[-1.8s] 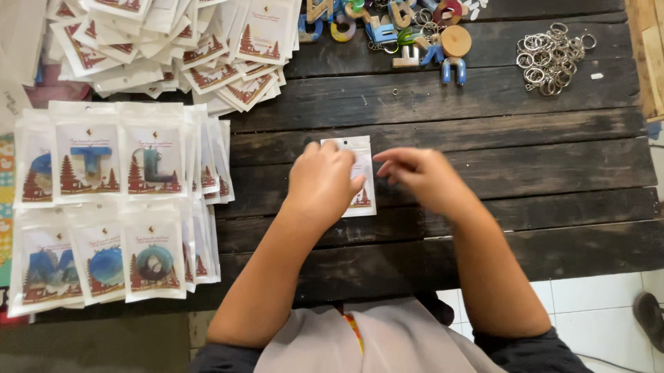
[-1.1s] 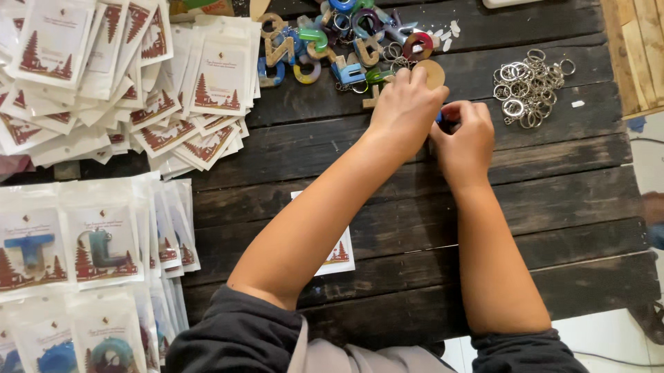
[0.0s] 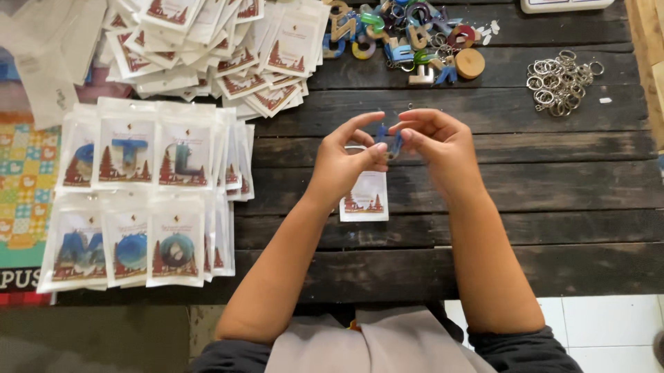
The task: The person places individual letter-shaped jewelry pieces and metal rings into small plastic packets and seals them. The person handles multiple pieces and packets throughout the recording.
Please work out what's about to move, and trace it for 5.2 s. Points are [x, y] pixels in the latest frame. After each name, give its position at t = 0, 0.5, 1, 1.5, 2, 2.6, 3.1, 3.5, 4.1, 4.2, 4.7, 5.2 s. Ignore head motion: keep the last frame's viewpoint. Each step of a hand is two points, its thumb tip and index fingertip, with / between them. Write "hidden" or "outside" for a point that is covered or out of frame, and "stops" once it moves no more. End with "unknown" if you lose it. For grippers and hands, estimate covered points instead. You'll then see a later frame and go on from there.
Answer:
blue resin letter U: [388, 143] [365, 163] [363, 160] [363, 157] [363, 159] [372, 150] [382, 143] [409, 149] [399, 155] [399, 155] [397, 155] [394, 160]
left hand: [384, 144]/[379, 114] [359, 161]/[360, 143] [353, 152]/[360, 141] [358, 156]/[360, 140] [356, 155]/[359, 140] [349, 148]/[345, 132] [358, 172]/[350, 150] [365, 164]/[357, 142] [344, 139]/[374, 147] stops
right hand: [400, 131]/[402, 114] [378, 149]/[380, 136] [380, 150]/[379, 145] [379, 148]/[377, 141] [379, 149]/[378, 140] [378, 148]/[384, 135] [392, 141]/[398, 129] [416, 139]/[411, 133] [375, 159]/[381, 153] [373, 159]/[379, 154] [371, 154]/[372, 153] [373, 155]/[374, 158]

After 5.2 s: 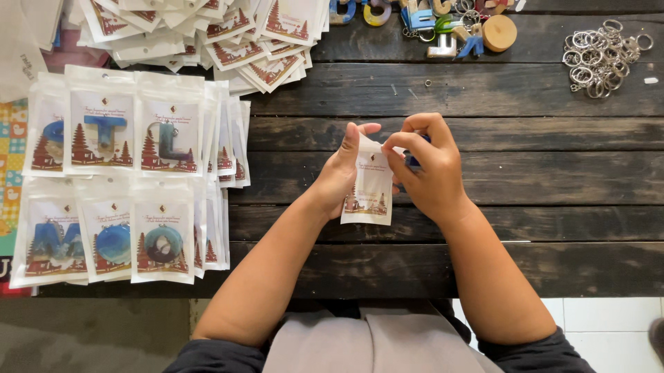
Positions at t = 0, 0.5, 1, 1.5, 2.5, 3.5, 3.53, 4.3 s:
white printed zip packet: [369, 180] [369, 182] [369, 180] [374, 177] [374, 168] [370, 163] [371, 164] [369, 182]
blue resin letter U: [417, 151] [407, 165] [410, 165] [429, 149] [431, 138] [422, 127] [424, 126] [389, 121]
left hand: [351, 126]/[385, 129] [352, 125]/[392, 131] [353, 125]/[388, 131] [365, 130]/[394, 133] [352, 124]/[389, 119] [339, 120]/[378, 107] [340, 121]/[379, 108] [356, 136]/[393, 125]
right hand: [388, 142]/[389, 146] [389, 140]/[387, 144] [387, 147]/[385, 150] [399, 144]/[404, 142] [440, 122]/[427, 102] [436, 127]/[442, 109] [438, 124]/[446, 105] [401, 123]/[406, 107]

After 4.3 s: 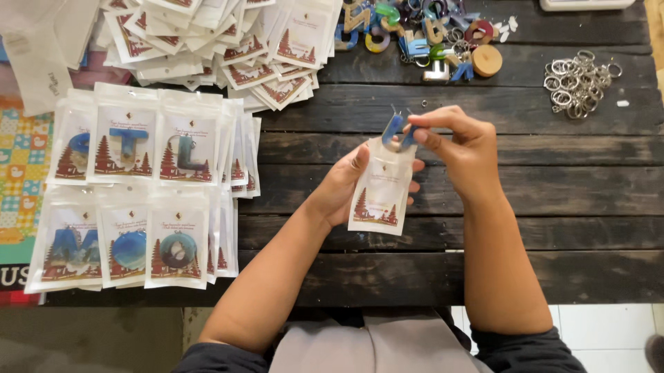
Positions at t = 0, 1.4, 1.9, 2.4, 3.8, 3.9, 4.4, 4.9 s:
white printed zip packet: [382, 186] [383, 177] [378, 177] [387, 173] [385, 165] [384, 164] [383, 163] [372, 166]
blue resin letter U: [398, 134] [381, 190] [372, 191] [385, 190] [386, 181] [384, 181] [383, 180] [371, 181]
left hand: [368, 146]/[400, 138] [365, 148]/[398, 131] [363, 153]/[400, 142] [362, 138]/[398, 142] [375, 142]/[383, 138] [373, 141]/[381, 137] [374, 141]/[381, 139] [376, 143]/[373, 142]
right hand: [409, 135]/[414, 121] [391, 174]/[396, 148] [391, 184]/[399, 166] [393, 158]/[401, 145] [383, 135]/[392, 137] [390, 133]/[393, 137] [401, 132]/[395, 135] [387, 139]/[381, 146]

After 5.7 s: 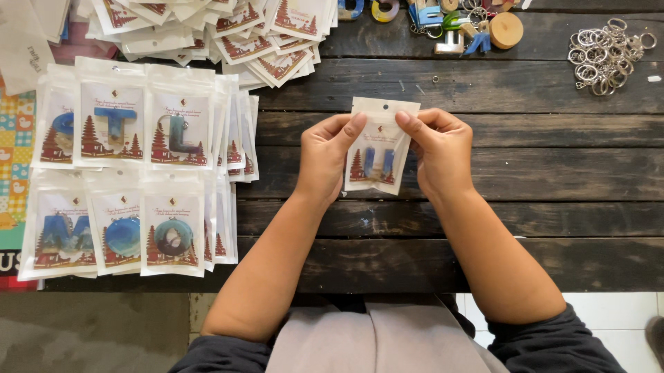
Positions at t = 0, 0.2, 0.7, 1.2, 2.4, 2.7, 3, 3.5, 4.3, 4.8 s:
white printed zip packet: [379, 146] [380, 143] [382, 143] [374, 143] [131, 186] [62, 194] [69, 199] [63, 199] stops
blue resin letter U: [378, 164] [378, 162] [381, 163] [373, 161] [137, 208] [64, 208] [71, 217] stops
white printed zip packet: [299, 15] [299, 15] [299, 15] [299, 15] [299, 15] [299, 15] [299, 15] [299, 15] [299, 15] outside
left hand: [366, 115]/[371, 118] [362, 113]/[369, 116] [354, 113]/[367, 114] [347, 109]/[359, 110] [50, 235]/[16, 193] outside [3, 219]/outside outside [276, 87]/[277, 52] [319, 57]/[307, 23]
right hand: [400, 115]/[407, 124] [401, 110]/[403, 118] [417, 106]/[408, 115] [403, 113]/[400, 115] [132, 171]/[129, 117] [64, 183]/[55, 158] [66, 199]/[49, 176] [61, 204]/[51, 182] [289, 86]/[280, 83] outside

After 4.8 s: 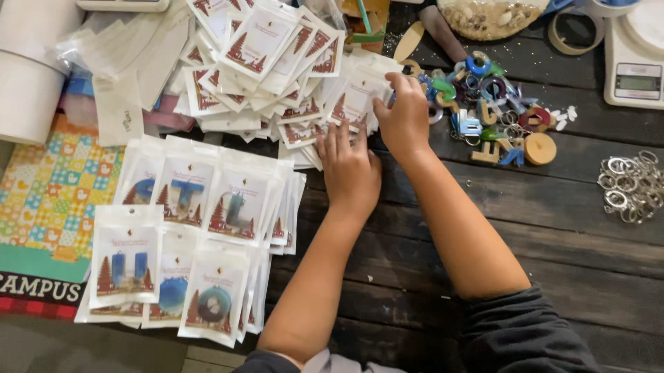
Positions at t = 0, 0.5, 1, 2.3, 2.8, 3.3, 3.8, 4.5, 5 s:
white printed zip packet: [360, 91] [362, 93] [383, 79] [409, 238] [408, 242] [405, 245] [405, 252] stops
blue resin letter F: [468, 125] [468, 125] [468, 125] [468, 125] [468, 125] [468, 125] [468, 125] [469, 125] [491, 124]
left hand: [368, 155]/[363, 127] [373, 157]/[365, 124] [374, 151]/[360, 120] [388, 258]/[392, 244] [389, 263]/[390, 244] [388, 257]/[390, 241] [444, 224]/[449, 208] [454, 137]/[471, 120] [483, 132]/[500, 113]
right hand: [378, 101]/[388, 77] [378, 83]/[390, 79] [406, 67]/[408, 73] [430, 243]/[439, 231] [424, 249]/[444, 227] [421, 244]/[430, 230] [476, 214]/[474, 200] [478, 139]/[485, 130] [495, 138]/[508, 129]

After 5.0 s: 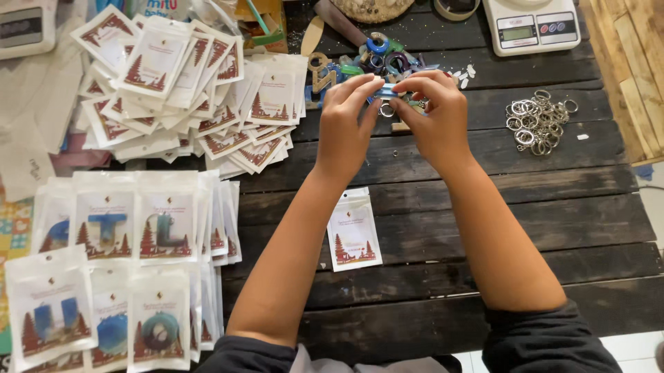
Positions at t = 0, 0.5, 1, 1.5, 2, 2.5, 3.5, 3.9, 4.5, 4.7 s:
blue resin letter F: [385, 91] [357, 207] [354, 211] [353, 208] [357, 205] [353, 209] [350, 209] [354, 201] [377, 184] [389, 181]
left hand: [377, 99]/[383, 78] [350, 202]/[350, 192] [343, 202]/[346, 195] [341, 199]/[344, 191] [358, 220]/[351, 189] [341, 201]/[347, 190] [340, 201]/[342, 190] [340, 196]/[334, 184] [342, 209]/[339, 198] [351, 206]/[346, 188]
right hand: [389, 102]/[395, 91] [366, 197]/[363, 192] [365, 202]/[363, 196] [362, 201]/[363, 195] [366, 195]/[367, 190] [367, 196]/[364, 193] [364, 198]/[362, 192] [363, 195]/[364, 186] [391, 179]/[388, 174] [404, 174]/[401, 172]

